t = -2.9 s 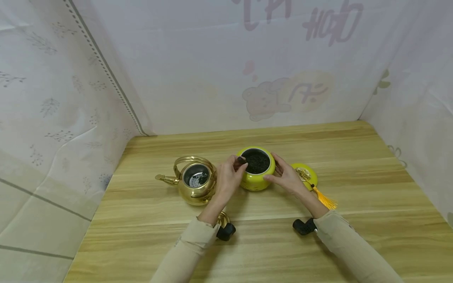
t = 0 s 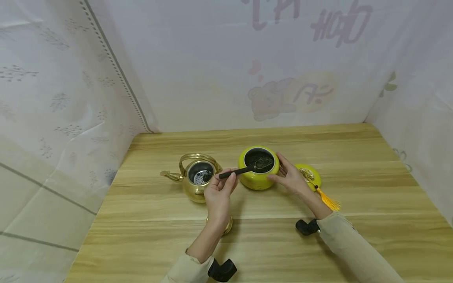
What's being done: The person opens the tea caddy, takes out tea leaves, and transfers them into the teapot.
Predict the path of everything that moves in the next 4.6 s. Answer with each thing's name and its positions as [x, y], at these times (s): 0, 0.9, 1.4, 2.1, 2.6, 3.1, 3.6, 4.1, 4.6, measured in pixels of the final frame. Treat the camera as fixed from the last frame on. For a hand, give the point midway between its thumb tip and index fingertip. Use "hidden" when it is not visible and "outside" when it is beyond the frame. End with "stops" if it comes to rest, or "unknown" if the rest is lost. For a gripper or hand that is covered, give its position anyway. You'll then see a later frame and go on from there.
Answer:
dark tea scoop: [244, 170] [198, 181] [179, 184] [178, 180] [181, 177] [183, 174] [183, 173] [164, 186] [146, 198]
left hand: [227, 173] [175, 187] [155, 190] [156, 184] [161, 178] [166, 171] [165, 171] [142, 187] [126, 202]
right hand: [268, 164] [251, 165] [220, 172] [209, 173] stops

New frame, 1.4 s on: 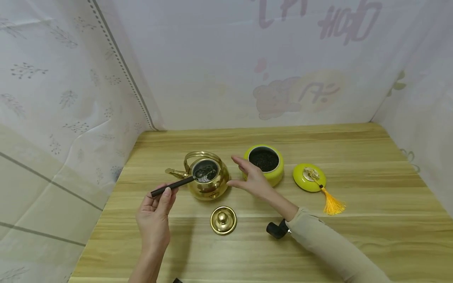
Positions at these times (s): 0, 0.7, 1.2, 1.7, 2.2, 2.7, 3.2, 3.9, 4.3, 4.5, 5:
dark tea scoop: [184, 182] [183, 178] [187, 174] [189, 170] [190, 169] [170, 182] [151, 194] [153, 196] [157, 198] [161, 198] [162, 198]
left hand: [160, 188] [161, 181] [166, 175] [171, 168] [170, 168] [148, 184] [132, 199] [138, 202] [144, 206] [147, 206] [150, 206]
right hand: [224, 170] [213, 172] stops

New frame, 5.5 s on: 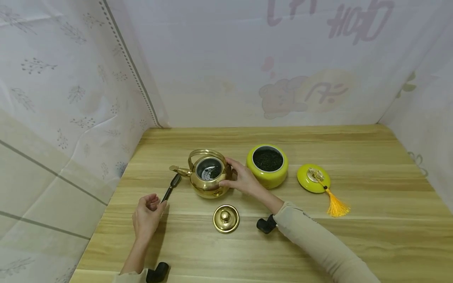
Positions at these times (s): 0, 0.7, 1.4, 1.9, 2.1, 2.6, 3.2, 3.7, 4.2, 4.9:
gold teapot lid: [226, 219] [226, 219] [226, 219] [215, 206] [206, 190] [205, 170] [208, 168] stops
left hand: [154, 199] [215, 214] [220, 218] [206, 202] [195, 187] [193, 167] [199, 163] [201, 164] stops

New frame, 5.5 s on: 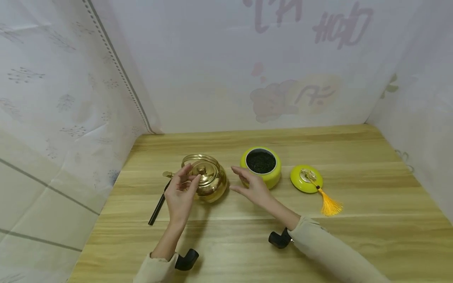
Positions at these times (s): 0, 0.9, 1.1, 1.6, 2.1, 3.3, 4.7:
yellow caddy lid with tassel: [306, 178] [306, 178] [306, 178] [307, 178] [306, 177] [260, 158] [260, 161]
left hand: [190, 172] [241, 169] [243, 168] stops
right hand: [226, 178] [305, 162] [306, 169] [304, 175] [304, 176] [259, 154] [253, 157]

